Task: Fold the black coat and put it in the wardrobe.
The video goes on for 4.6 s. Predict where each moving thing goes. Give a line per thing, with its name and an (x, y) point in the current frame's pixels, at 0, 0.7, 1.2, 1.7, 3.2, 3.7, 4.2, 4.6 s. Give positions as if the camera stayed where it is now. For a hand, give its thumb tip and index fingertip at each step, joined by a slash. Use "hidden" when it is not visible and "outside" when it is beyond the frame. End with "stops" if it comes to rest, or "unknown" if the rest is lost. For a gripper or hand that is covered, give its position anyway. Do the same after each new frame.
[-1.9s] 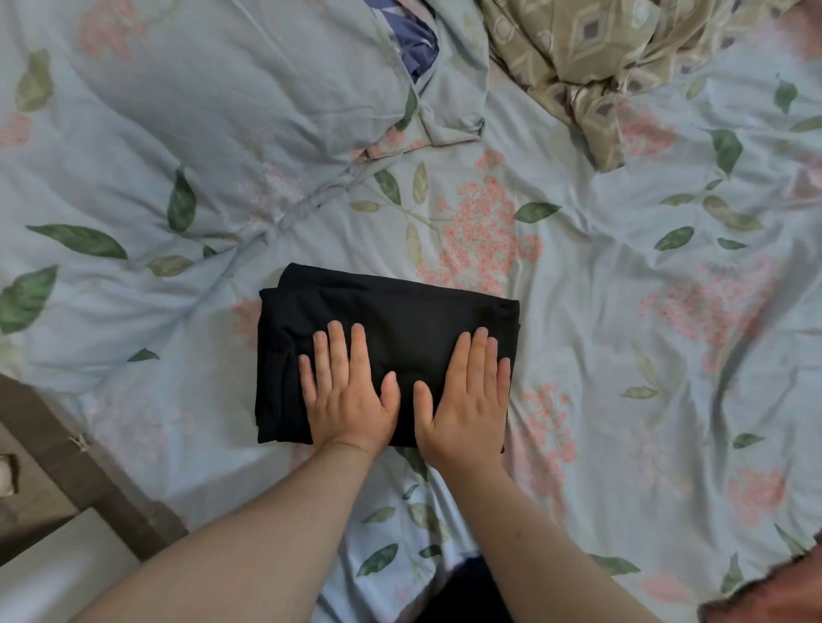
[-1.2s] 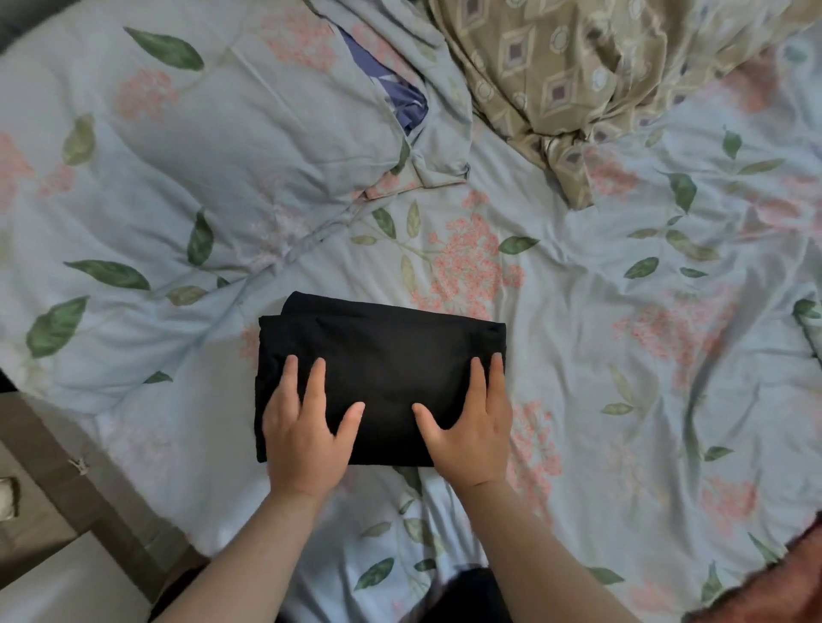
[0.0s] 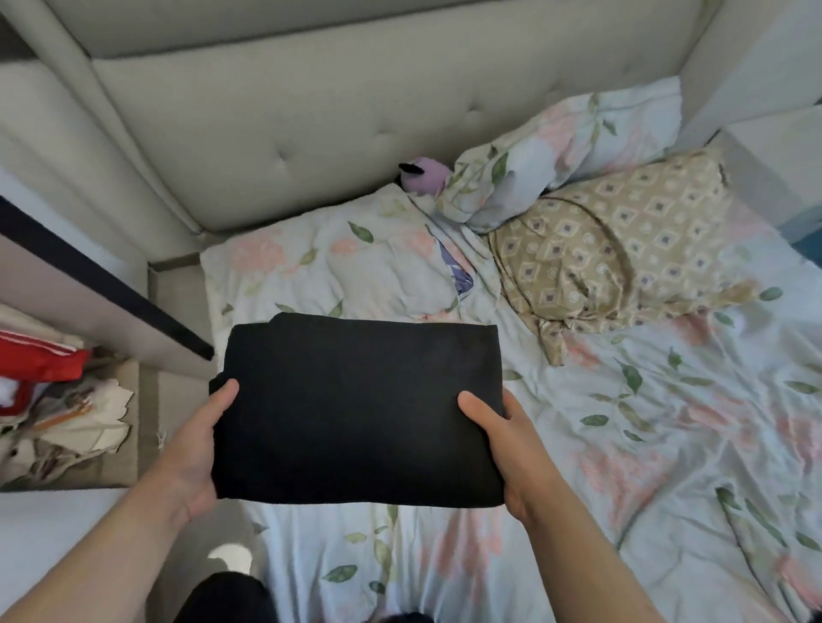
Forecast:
folded black coat: (358, 411) outside outside hidden hidden hidden hidden hidden
left hand: (240, 385)/(272, 393) outside unknown
right hand: (459, 396)/(468, 382) (47, 317)/(43, 308) unknown

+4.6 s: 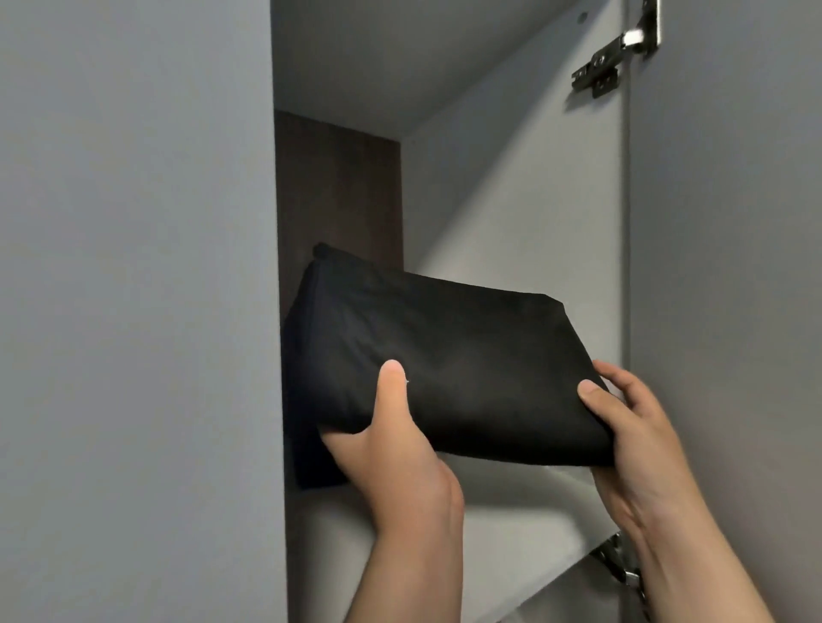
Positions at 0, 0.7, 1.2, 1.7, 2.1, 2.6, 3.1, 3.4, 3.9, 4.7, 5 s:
folded black coat: (443, 366) (412, 295) (377, 342) (376, 350) (381, 342) (386, 342) (375, 361) (367, 372) (360, 383) (380, 371) (380, 371)
left hand: (391, 368)/(342, 366) (356, 303)/(333, 331) (330, 348)/(309, 375) (302, 345)/(293, 364) (306, 355)/(269, 382) (368, 332)/(335, 314) (362, 352)/(310, 353) (363, 358)/(311, 365) (360, 365)/(307, 378) (435, 369)/(422, 353) (489, 405)/(477, 400)
right hand: (577, 389)/(583, 364) (476, 311)/(480, 294) (429, 360)/(432, 345) (432, 356)/(430, 364) (436, 354)/(435, 339) (439, 344)/(434, 339) (387, 349)/(385, 334) (385, 359)/(382, 350) (383, 365)/(376, 375) (480, 376)/(476, 346) (533, 412)/(526, 369)

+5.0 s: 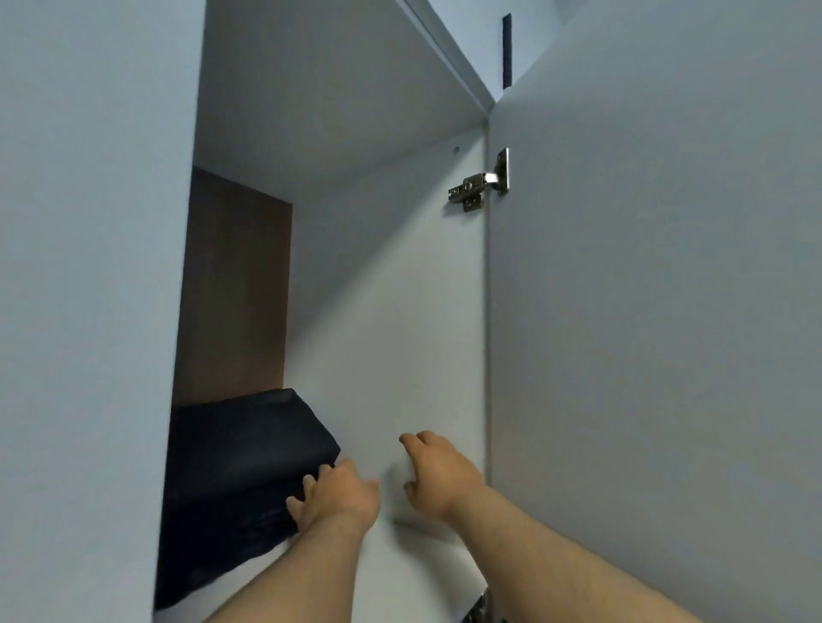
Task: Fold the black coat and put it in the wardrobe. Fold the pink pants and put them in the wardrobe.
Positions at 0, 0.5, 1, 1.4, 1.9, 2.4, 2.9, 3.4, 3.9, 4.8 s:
left hand: (370, 477)/(357, 471) (440, 586)/(439, 535) outside outside outside unknown
right hand: (410, 480)/(405, 436) outside/(506, 556) outside outside unknown

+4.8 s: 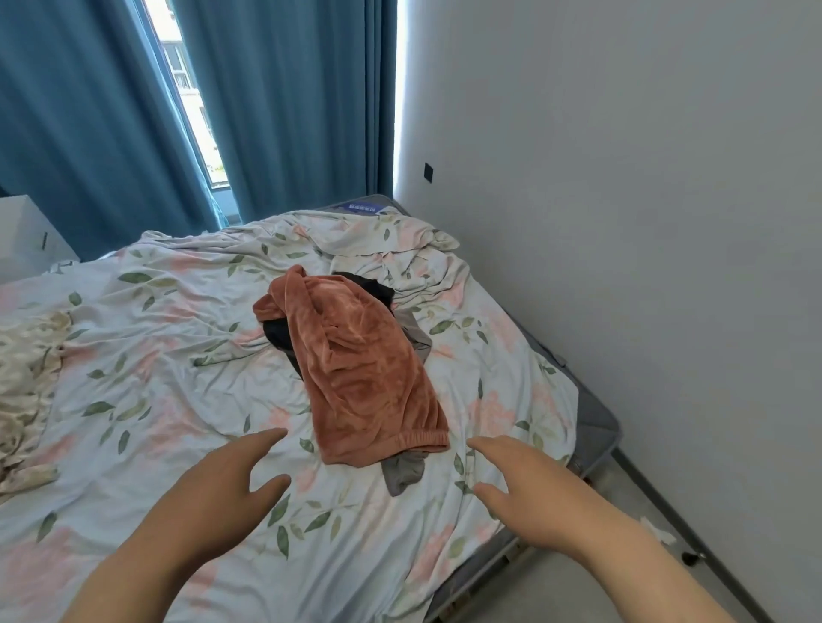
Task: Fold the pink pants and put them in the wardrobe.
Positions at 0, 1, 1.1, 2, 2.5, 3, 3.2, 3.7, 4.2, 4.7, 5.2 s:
pink fleece pants: (356, 366) (360, 361) (359, 364) (340, 344) (284, 275) (144, 132) (45, 25) outside outside outside outside
left hand: (285, 471)/(283, 419) (366, 438)/(360, 428) (358, 440)/(352, 438) (291, 377)/(299, 372) (143, 207)/(143, 212) unknown
right hand: (471, 478)/(459, 432) (429, 427)/(421, 426) (432, 432)/(427, 429) (429, 349)/(420, 355) (378, 156)/(366, 151) outside outside unknown

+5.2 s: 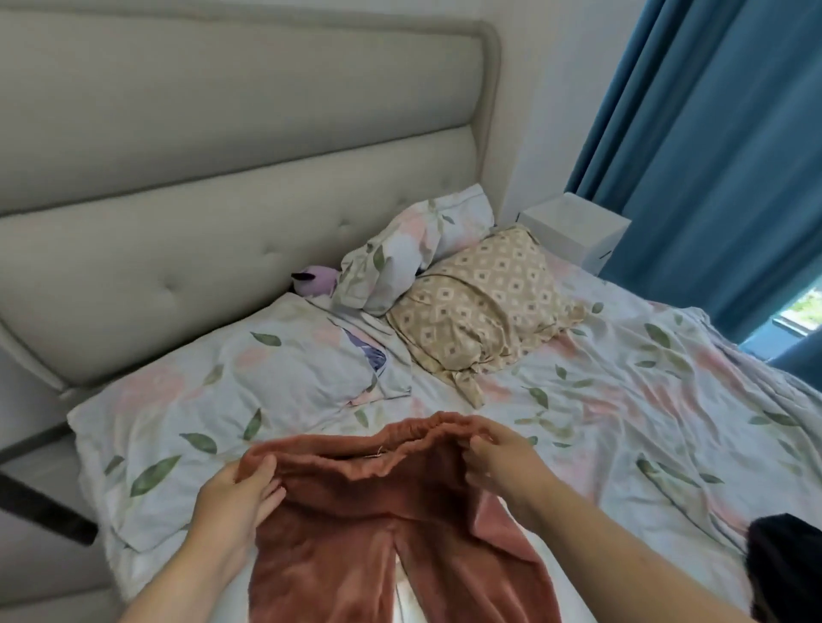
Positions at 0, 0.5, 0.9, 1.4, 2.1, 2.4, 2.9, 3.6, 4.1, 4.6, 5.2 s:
pink fleece pants: (392, 527) (389, 506) (377, 480) (384, 470) (376, 443) (368, 448) (368, 448) (369, 477) (387, 495) (412, 530) (411, 538)
left hand: (273, 456)/(277, 455) (295, 389)/(303, 389) (317, 352)/(306, 349) (331, 340)/(307, 329) (335, 349)/(303, 326) (369, 412)/(348, 362) (400, 524)/(376, 479) outside outside outside outside
right hand: (476, 448)/(451, 429) (432, 412)/(426, 382) (416, 361)/(412, 340) (392, 367)/(412, 340) (391, 367)/(414, 341) (385, 375)/(407, 346) (395, 473)/(396, 436) outside outside outside outside

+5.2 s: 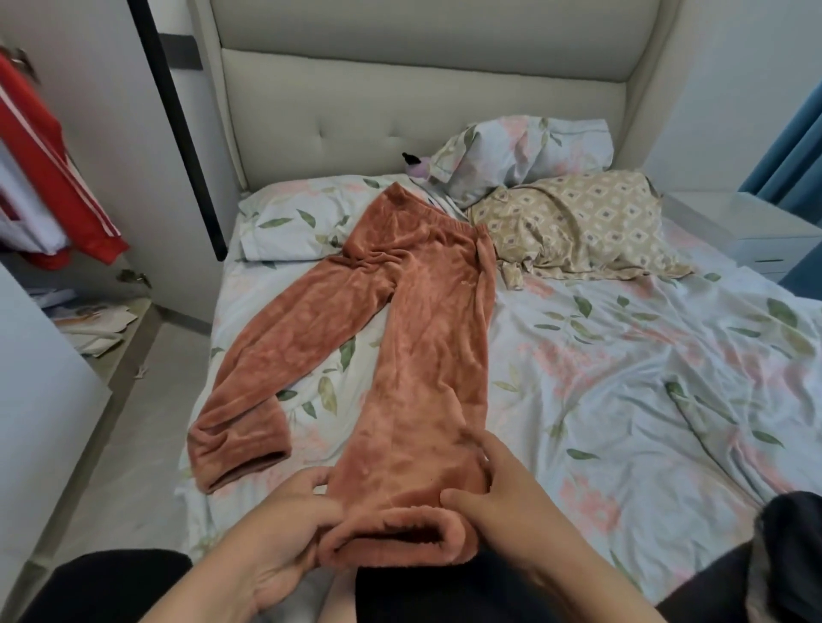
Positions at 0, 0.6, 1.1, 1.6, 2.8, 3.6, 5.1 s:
pink fleece pants: (405, 334) (409, 331) (405, 327) (406, 324) (397, 309) (400, 318) (345, 330)
left hand: (358, 529)/(369, 492) (391, 609)/(410, 539) (252, 439)/(238, 439) (221, 434)/(214, 440) (170, 456)/(173, 467) (179, 459)/(166, 473) (197, 447)/(192, 469)
right hand: (440, 503)/(443, 424) (400, 469)/(388, 436) (353, 482)/(361, 454) (254, 411)/(247, 428) (291, 404)/(290, 411) (293, 411)/(293, 418) (363, 327)/(347, 337)

